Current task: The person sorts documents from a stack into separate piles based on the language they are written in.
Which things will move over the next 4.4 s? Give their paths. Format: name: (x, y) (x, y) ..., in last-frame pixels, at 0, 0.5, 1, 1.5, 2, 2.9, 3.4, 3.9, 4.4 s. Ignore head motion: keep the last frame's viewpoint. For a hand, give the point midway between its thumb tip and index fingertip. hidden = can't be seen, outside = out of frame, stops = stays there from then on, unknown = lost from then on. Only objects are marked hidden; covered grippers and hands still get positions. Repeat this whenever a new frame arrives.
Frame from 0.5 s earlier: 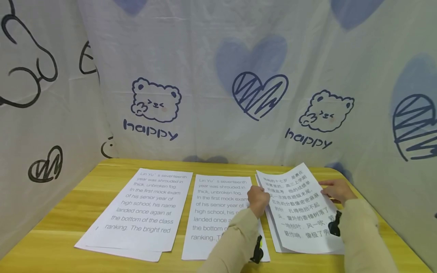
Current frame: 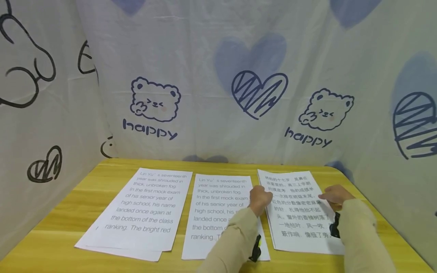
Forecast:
left hand: (262, 189) (254, 186) (242, 179) (234, 181) (213, 180) (193, 193) (195, 201) (197, 201) (196, 195)
right hand: (317, 191) (309, 181) (287, 175) (275, 175) (263, 178) (253, 190) (253, 195) stops

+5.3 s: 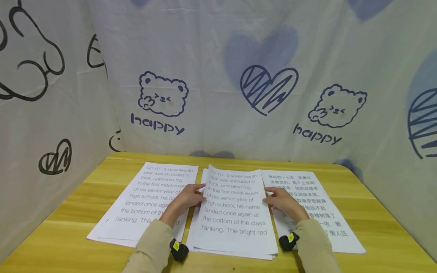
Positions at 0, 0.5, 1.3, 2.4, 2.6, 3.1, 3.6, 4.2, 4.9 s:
white sheet with English text: (236, 207) (236, 206) (235, 204) (209, 192) (197, 188) (164, 188) (157, 195) (155, 199) (158, 199)
left hand: (205, 189) (204, 189) (204, 186) (177, 175) (167, 173) (136, 177) (130, 182) (130, 181) (133, 173)
right hand: (261, 192) (262, 192) (263, 189) (241, 178) (229, 177) (199, 177) (192, 179) (189, 182) (201, 176)

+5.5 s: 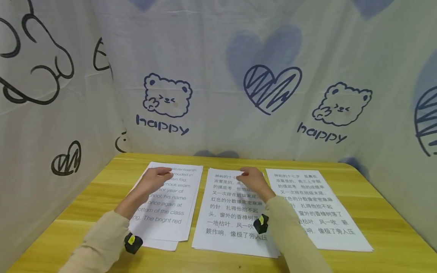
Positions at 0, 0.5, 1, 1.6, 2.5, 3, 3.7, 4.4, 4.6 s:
left hand: (173, 170) (200, 175) (211, 176) (206, 184) (205, 192) (207, 193) (206, 185) stops
right hand: (236, 171) (254, 173) (263, 182) (265, 189) (262, 192) (260, 191) (261, 190) (263, 189) (263, 188)

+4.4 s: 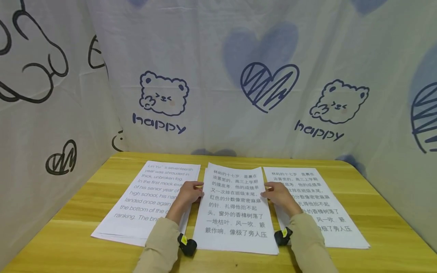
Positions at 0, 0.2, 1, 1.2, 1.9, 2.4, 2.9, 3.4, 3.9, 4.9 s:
white sheet with Chinese text: (235, 205) (235, 204) (240, 192) (249, 191) (295, 194) (304, 201) stops
left hand: (203, 186) (203, 186) (208, 176) (216, 172) (259, 176) (266, 182) (267, 184) (264, 181) (249, 172) (219, 173)
right hand: (260, 187) (260, 186) (268, 173) (272, 168) (313, 170) (323, 179) (321, 181) (326, 172) (299, 168) (264, 176)

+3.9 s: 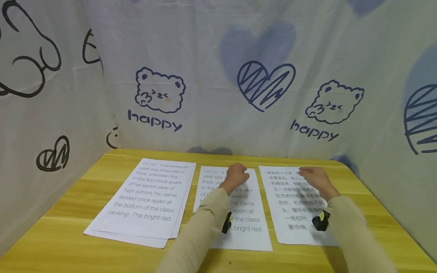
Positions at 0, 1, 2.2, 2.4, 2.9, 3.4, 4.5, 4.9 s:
white sheet with English text: (229, 203) (229, 203) (229, 203) (228, 202) (231, 200) (230, 203) (195, 173) (175, 176)
left hand: (245, 171) (214, 171) (199, 188) (201, 189) (202, 183) (204, 179) (171, 156) (153, 158)
right hand: (295, 168) (259, 175) (257, 187) (257, 187) (255, 187) (256, 186) (234, 161) (212, 163)

